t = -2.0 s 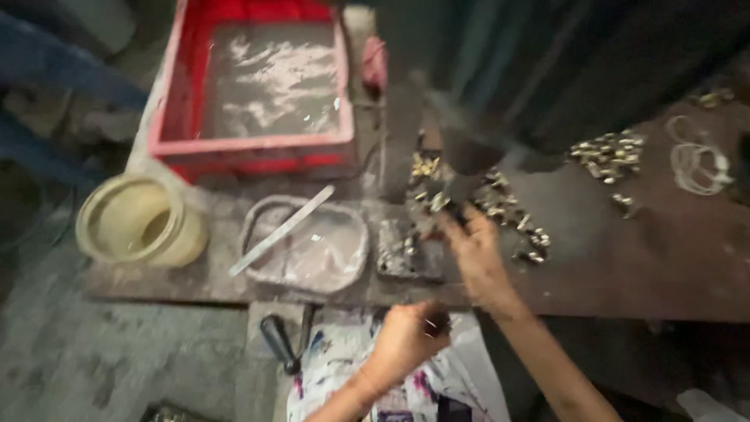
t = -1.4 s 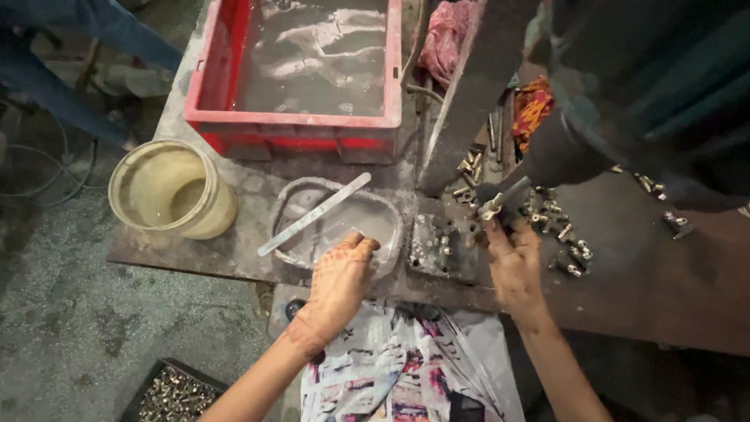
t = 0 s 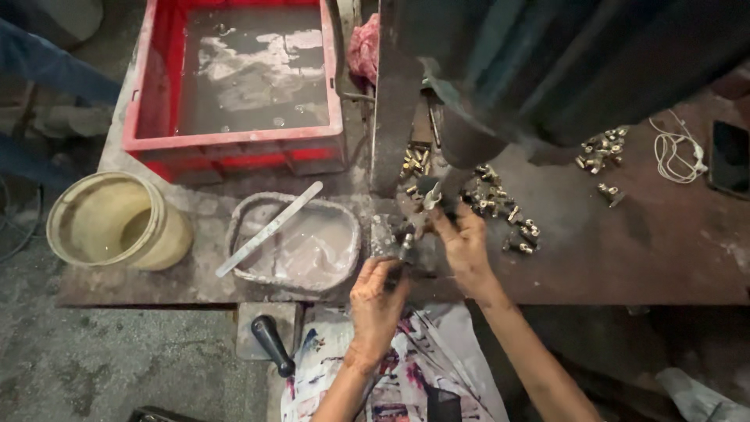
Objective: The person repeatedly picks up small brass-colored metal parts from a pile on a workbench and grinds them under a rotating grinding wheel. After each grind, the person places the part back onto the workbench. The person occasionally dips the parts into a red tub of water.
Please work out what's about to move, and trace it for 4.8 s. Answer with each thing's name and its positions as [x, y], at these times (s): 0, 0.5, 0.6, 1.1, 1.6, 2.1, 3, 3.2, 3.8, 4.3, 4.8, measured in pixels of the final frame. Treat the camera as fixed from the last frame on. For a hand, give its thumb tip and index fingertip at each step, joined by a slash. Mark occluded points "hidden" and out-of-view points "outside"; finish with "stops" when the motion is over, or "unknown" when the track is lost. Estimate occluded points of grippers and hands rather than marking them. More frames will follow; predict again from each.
black part holder: [439, 197] [444, 199] [443, 197] [443, 196] [438, 228] [445, 264] [436, 205] [442, 208] [451, 184] [446, 188] [452, 204]
brass valve body: [431, 198] [434, 198] [433, 197] [433, 197] [428, 227] hidden hidden hidden hidden hidden hidden
brass valve body: [407, 243] [407, 243] [407, 243] [407, 243] [407, 243] [407, 243] [424, 192] [427, 192] [438, 191] [433, 196] [443, 197]
small brass valve plug: [401, 257] [391, 262] [389, 263] [378, 269] hidden hidden hidden hidden hidden hidden hidden
small brass valve plug: hidden hidden hidden hidden hidden hidden hidden hidden hidden [456, 239] [405, 245]
left hand: [406, 277]/[401, 264] [397, 250]/[406, 222] [403, 243]/[405, 221] [387, 280]/[377, 257] [393, 232]/[413, 200] [357, 271]/[361, 260] [441, 271]/[451, 260] [500, 266]/[514, 247] [445, 271]/[463, 245] [440, 258]/[454, 234] [353, 279]/[359, 268]
right hand: [435, 209]/[425, 200] [436, 211]/[429, 200] [436, 212]/[429, 201] [435, 214]/[427, 205] [433, 237]/[427, 222] [444, 291]/[433, 270] [427, 210]/[420, 208] [426, 207]/[419, 202] [445, 208]/[431, 201] [440, 210]/[426, 199] [443, 211]/[433, 203]

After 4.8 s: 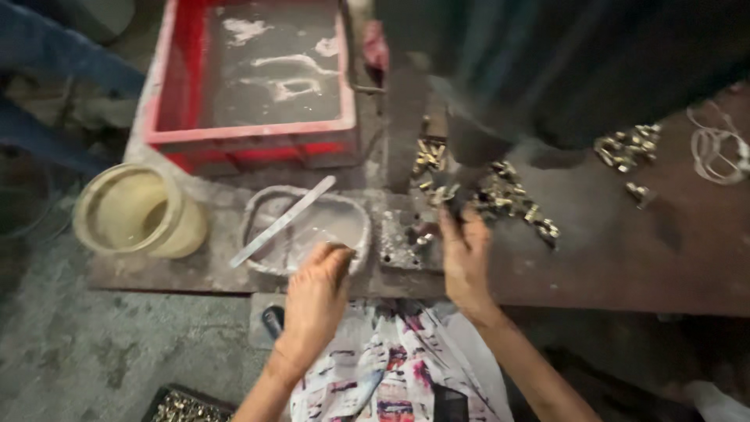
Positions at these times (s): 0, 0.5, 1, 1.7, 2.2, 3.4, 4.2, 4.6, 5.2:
black part holder: [452, 203] [444, 192] [445, 198] [446, 197] [447, 198] [450, 213] [436, 233] [450, 209] [447, 204]
brass valve body: [443, 196] [424, 192] [426, 200] [436, 198] [436, 196] [439, 210] hidden hidden hidden
brass valve body: [423, 240] [423, 240] [423, 240] [423, 240] [423, 240] [423, 240] [434, 211] [440, 195] [433, 195]
small brass valve plug: [407, 244] [343, 250] [396, 261] [389, 263] [384, 265] hidden hidden hidden hidden
left hand: [353, 276]/[359, 265] [333, 255]/[337, 246] [391, 275]/[391, 261] [400, 249]/[402, 232] [387, 279]/[381, 255] [392, 229]/[413, 201] [410, 250]/[410, 221] [411, 231]/[417, 209] [498, 266]/[500, 240]
right hand: [443, 210]/[433, 202] [438, 207]/[429, 199] [436, 211]/[430, 197] [438, 214]/[429, 207] [439, 211]/[430, 200] [444, 231]/[441, 220] [432, 250]/[430, 228] [435, 211]/[431, 203] [434, 213]/[433, 196]

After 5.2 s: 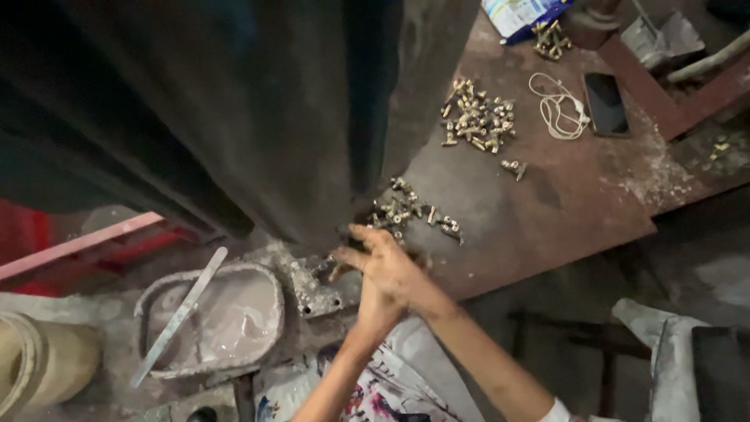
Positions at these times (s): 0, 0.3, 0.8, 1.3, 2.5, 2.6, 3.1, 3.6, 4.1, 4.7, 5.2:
black part holder: [349, 239] [340, 233] [338, 224] [337, 235] [332, 235] [330, 236] [333, 231] [333, 238] [337, 238] [344, 230] [344, 265]
brass valve body: [319, 248] [319, 249] [320, 248] [310, 262] [260, 267] [257, 270] [276, 264] [281, 275] [292, 261] [306, 247] [299, 283]
brass valve body: hidden [368, 347] [334, 283] [328, 289] [328, 289] [328, 289] [328, 289] [328, 289] [328, 289] [328, 289] hidden
small brass valve plug: hidden hidden [387, 262] hidden [250, 333] [244, 333] [297, 319] [288, 317] [279, 314] [247, 284] hidden
left hand: [416, 279]/[411, 254] [383, 340]/[381, 329] [340, 317]/[348, 283] [401, 292]/[405, 271] [256, 339]/[259, 327] [251, 334]/[252, 324] [308, 334]/[300, 321] [308, 306]/[297, 284] [294, 317]/[287, 296] [280, 308]/[251, 279] [320, 307]/[320, 284]
right hand: [339, 253]/[335, 235] [338, 249]/[324, 248] [341, 247]/[326, 240] [334, 254]/[323, 245] [327, 250]/[316, 239] [327, 251]/[315, 239] [330, 248]/[321, 242] [334, 252]/[322, 244] [334, 255]/[326, 243] [343, 251]/[332, 236] [351, 300]/[345, 278]

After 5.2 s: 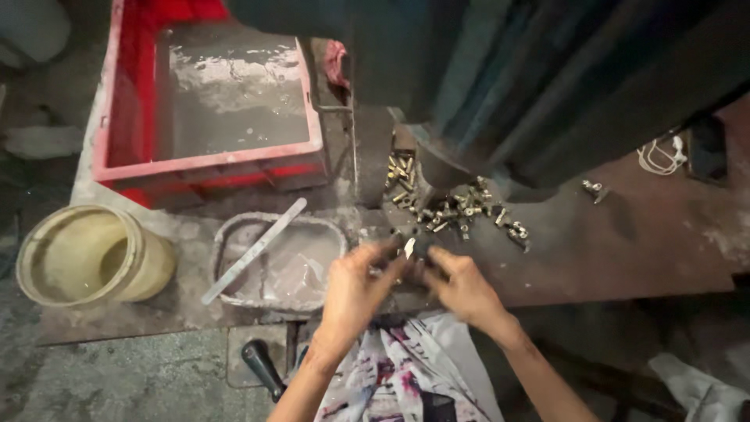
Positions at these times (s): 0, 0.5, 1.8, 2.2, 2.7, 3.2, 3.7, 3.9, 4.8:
black part holder: [422, 246] [410, 262] [414, 205] [434, 208] [430, 207] [426, 212] [430, 212] [428, 208] [425, 218]
brass valve body: hidden hidden [396, 205] [417, 212] [412, 211] [406, 213] [417, 211] [418, 211] [413, 217]
brass valve body: hidden hidden hidden [416, 253] [401, 261] stops
small brass valve plug: hidden hidden hidden hidden hidden hidden [311, 274] [326, 275] [391, 279]
left hand: [398, 278]/[402, 257] [374, 283]/[371, 252] [469, 280]/[473, 267] [426, 288]/[442, 260] [445, 251]/[451, 236] [453, 285]/[452, 274] [311, 283]/[314, 268] [324, 288]/[326, 278] [389, 299]/[384, 287]
right hand: [422, 280]/[419, 258] [423, 284]/[413, 264] [407, 224]/[405, 209] [424, 223]/[411, 215] [419, 226]/[407, 215] [414, 227]/[401, 215] [418, 226]/[408, 213] stops

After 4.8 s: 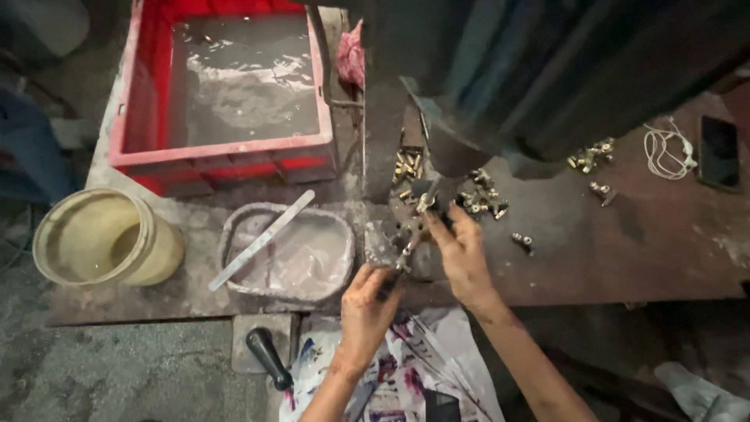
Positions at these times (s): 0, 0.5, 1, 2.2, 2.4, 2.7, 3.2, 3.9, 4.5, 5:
black part holder: [436, 204] [434, 206] [437, 200] [420, 247] [431, 231] [442, 217] [429, 205] [441, 201] [441, 192] [438, 193]
brass valve body: [407, 250] [407, 250] [407, 250] [417, 229] [419, 225] [428, 207] [427, 206] [425, 205] stops
brass valve body: hidden hidden hidden hidden hidden hidden hidden [445, 257] [464, 270] [410, 238]
small brass valve plug: [400, 264] [387, 264] [373, 264] hidden hidden hidden hidden hidden hidden hidden
small brass valve plug: hidden hidden hidden hidden hidden hidden hidden hidden [465, 278] [453, 244]
left hand: [397, 284]/[392, 272] [400, 247]/[403, 231] [381, 274]/[371, 252] [345, 250]/[342, 224] [414, 248]/[411, 218] [410, 227]/[409, 199] [511, 245]/[521, 232] [436, 276]/[449, 250] [441, 274]/[445, 256] [409, 265]/[418, 239]
right hand: [427, 215]/[418, 203] [425, 219]/[416, 211] [429, 216]/[421, 206] [423, 264]/[419, 246] [426, 246]/[422, 228] [431, 223]/[429, 213] [416, 214]/[418, 201] [436, 209]/[421, 196] [439, 207]/[419, 197] [437, 212]/[420, 204]

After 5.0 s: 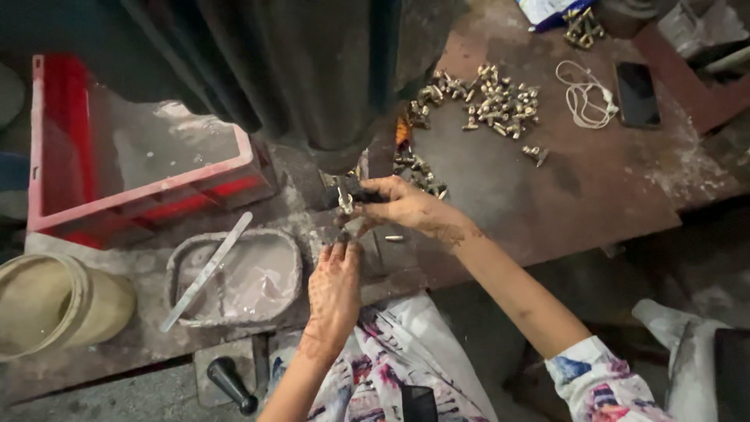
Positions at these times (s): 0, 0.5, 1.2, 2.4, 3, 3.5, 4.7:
black part holder: [360, 192] [366, 208] [361, 201] [360, 204] [362, 206] [369, 224] [367, 207]
brass valve body: [346, 202] [353, 206] [353, 205] [349, 206] [351, 210] [359, 228] hidden
brass valve body: [343, 241] [351, 254] [351, 254] [351, 254] [351, 254] [351, 254] [347, 204]
small brass valve plug: [394, 238] [352, 253] [278, 280] [316, 245] [301, 266] hidden hidden
left hand: [355, 267]/[358, 240] [373, 311]/[378, 302] [274, 288]/[276, 279] [315, 260]/[319, 247] [316, 278]/[306, 255] [313, 257]/[325, 230] [346, 250]/[346, 228]
right hand: [361, 211]/[346, 207] [358, 216]/[349, 209] [356, 215]/[348, 207] [355, 218]/[345, 211] [358, 223]/[348, 217] [373, 247]/[367, 237] [353, 218]/[347, 219]

